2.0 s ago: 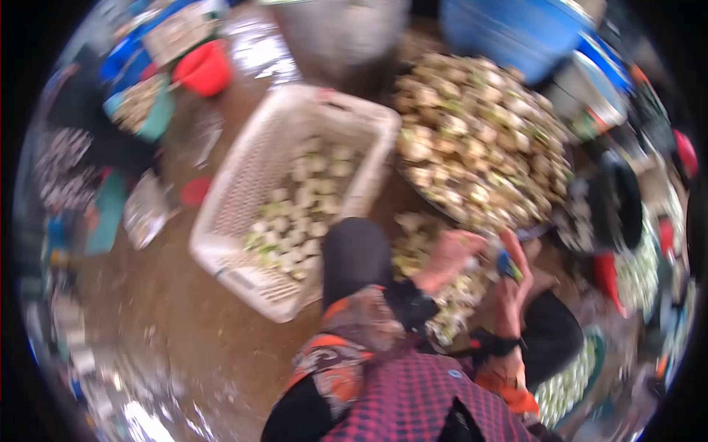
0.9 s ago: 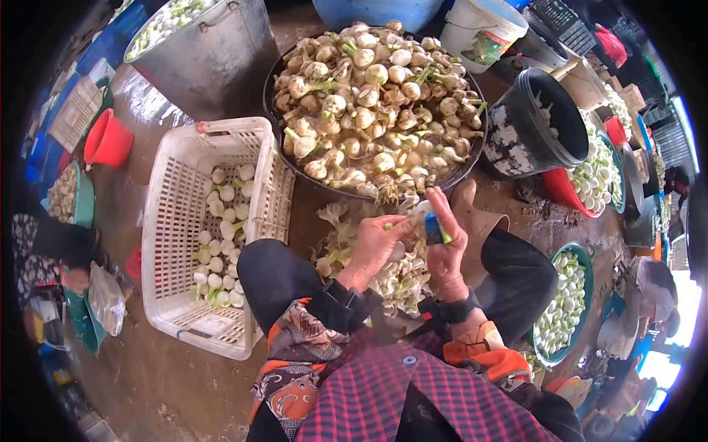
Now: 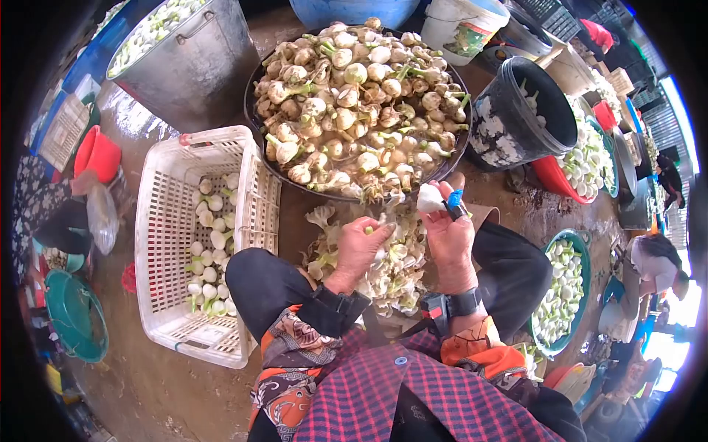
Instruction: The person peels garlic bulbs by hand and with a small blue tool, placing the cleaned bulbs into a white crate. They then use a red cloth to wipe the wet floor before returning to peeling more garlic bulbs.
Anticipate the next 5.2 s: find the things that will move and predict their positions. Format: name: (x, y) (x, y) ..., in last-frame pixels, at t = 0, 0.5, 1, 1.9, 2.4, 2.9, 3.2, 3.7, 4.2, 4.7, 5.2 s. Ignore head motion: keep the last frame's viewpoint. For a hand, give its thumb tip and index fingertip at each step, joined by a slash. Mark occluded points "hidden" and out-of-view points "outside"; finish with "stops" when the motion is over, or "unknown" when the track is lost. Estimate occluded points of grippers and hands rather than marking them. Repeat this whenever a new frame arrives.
small blue-handled peeling knife: (454, 202) (383, 255) (539, 109) (422, 204) (369, 206) (396, 201) (412, 198) (436, 194) (391, 218) (395, 215) (407, 232)
small white garlic bulb with green stem: (376, 232) (380, 238) (541, 93) hidden hidden hidden hidden hidden hidden hidden hidden
small white garlic bulb with green stem: (430, 200) (401, 243) (554, 90) hidden hidden hidden hidden hidden hidden hidden hidden
garlic bulb with green stem: hidden hidden hidden (390, 211) (382, 216) (373, 222) (383, 199) (352, 222) (370, 211) (373, 212) (354, 218)
left hand: (387, 228)/(383, 228) (366, 206)/(381, 207) (389, 234)/(376, 217) (404, 234)/(379, 193) (380, 214)/(330, 194) (364, 209)/(383, 213) (380, 207)/(373, 204) (337, 203)/(361, 206) (376, 208)/(366, 192) (362, 207)/(368, 195) (335, 207)/(361, 181)
right hand: (454, 195)/(440, 186) (386, 244)/(385, 227) (532, 115)/(523, 107) (424, 207)/(410, 193) (366, 215)/(363, 193) (404, 207)/(399, 184) (404, 219)/(393, 190) (440, 192)/(428, 180) (385, 216)/(380, 201) (397, 221)/(397, 208) (400, 239)/(396, 216)

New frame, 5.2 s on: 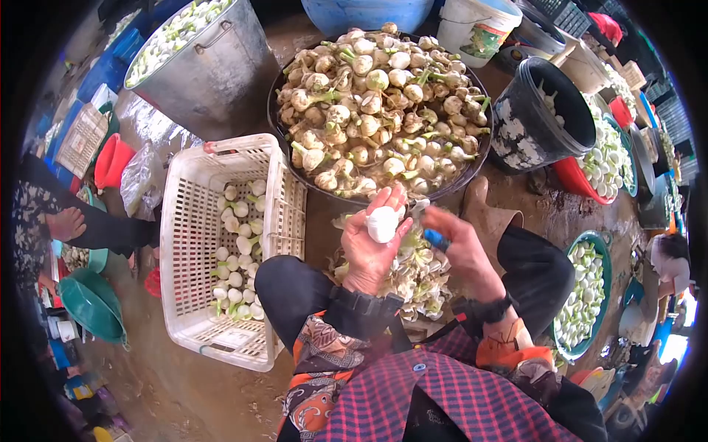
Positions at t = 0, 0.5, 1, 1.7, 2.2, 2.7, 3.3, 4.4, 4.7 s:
small blue-handled peeling knife: (434, 238) (428, 242) (408, 179) (423, 199) (431, 215) (427, 213) (429, 220) (431, 248) (422, 229)
garlic bulb with green stem: (383, 224) (342, 210) hidden hidden hidden hidden hidden hidden hidden
left hand: (364, 213)/(388, 188) (308, 211)/(334, 190) (397, 216)/(404, 217) (417, 222)/(392, 190) (418, 228)/(401, 196) (416, 232)/(400, 197) (409, 224)/(404, 204) (389, 217)/(410, 208) (399, 223)/(409, 211)
right hand: (427, 244)/(423, 222) (431, 242)/(423, 237) (420, 175)/(408, 168) (416, 195)/(410, 187) (426, 207)/(420, 192) (422, 204)/(418, 189) (425, 216)/(418, 207) (439, 246)/(433, 235) (429, 233)/(422, 213)

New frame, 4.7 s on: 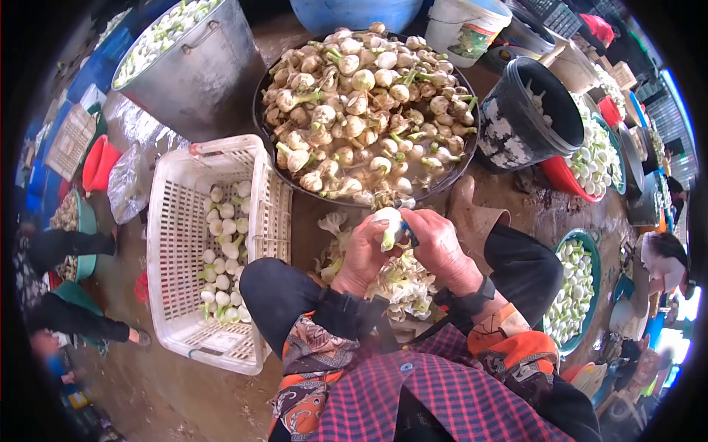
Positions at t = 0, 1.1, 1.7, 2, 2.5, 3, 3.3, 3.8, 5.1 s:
small blue-handled peeling knife: (407, 230) (585, 214) (389, 130) (394, 147) (407, 191) (400, 216) (406, 218) (410, 218) (402, 226)
garlic bulb with green stem: hidden hidden hidden hidden (381, 191) (380, 222) (387, 226) (382, 217) (389, 226)
left hand: (384, 224)/(395, 211) (391, 221)/(397, 222) (394, 220)/(401, 220) (394, 220)/(401, 219) (395, 213)/(371, 190) (399, 232)/(377, 210) (407, 237)/(388, 213) (364, 208)/(390, 214) (385, 231)/(397, 212)
right hand: (415, 234)/(407, 214) (584, 218)/(584, 199) (400, 131)/(393, 111) (405, 159)/(395, 147) (409, 189)/(391, 174) (398, 217)/(387, 208) (409, 223)/(402, 204) (409, 216)/(399, 205) (412, 227)/(412, 218)

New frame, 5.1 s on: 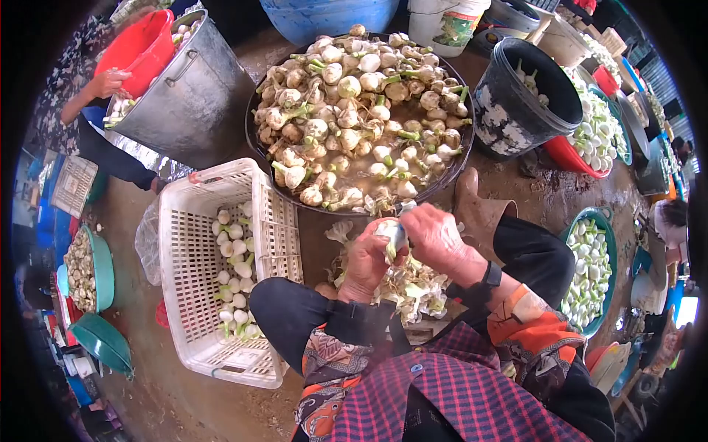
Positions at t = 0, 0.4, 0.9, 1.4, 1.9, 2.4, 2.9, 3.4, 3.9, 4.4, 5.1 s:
small blue-handled peeling knife: (400, 233) (396, 231) (391, 229) (412, 203) (417, 174) (421, 156) (381, 207) (395, 219) (410, 202) (427, 214) (400, 225)
garlic bulb with green stem: (388, 234) (403, 238) (383, 232) (387, 203) (275, 236) hidden hidden hidden hidden hidden hidden
garlic bulb with green stem: hidden hidden hidden hidden hidden hidden (372, 222) (378, 226) (363, 214) (356, 225) (383, 234)
left hand: (384, 240)/(395, 219) (406, 256)/(383, 204) (388, 240)/(354, 199) (370, 219)/(365, 200) (265, 242)/(288, 209) (362, 213)/(358, 206) (388, 227)/(359, 208) (394, 232)/(365, 210) (368, 215)/(365, 220) (354, 234)/(358, 208) (373, 231)/(381, 212)
right hand: (412, 232)/(410, 224) (444, 241)/(446, 241) (390, 229)/(385, 219) (402, 201)/(399, 205) (419, 237)/(403, 222) (424, 160)/(419, 153) (379, 209)/(375, 193) (404, 226)/(381, 203) (412, 206)/(409, 185) (433, 212)/(421, 208) (404, 225)/(402, 216)

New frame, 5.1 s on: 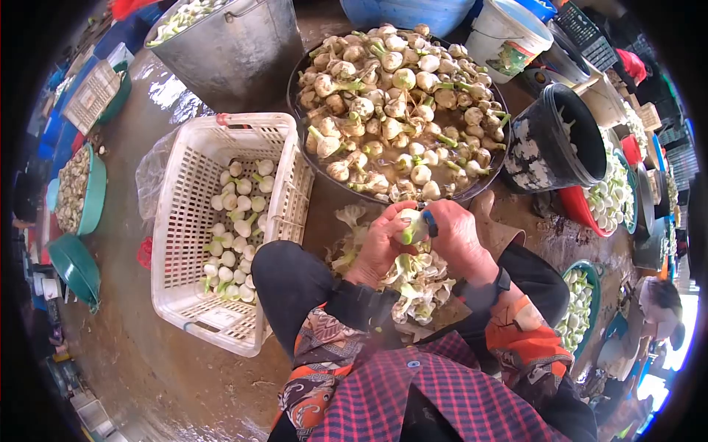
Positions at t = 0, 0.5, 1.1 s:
left hand: (403, 220)/(413, 204) (407, 224)/(414, 215) (419, 227)/(424, 212)
right hand: (433, 223)/(434, 213) (434, 233)/(427, 222) (452, 252)/(449, 241)

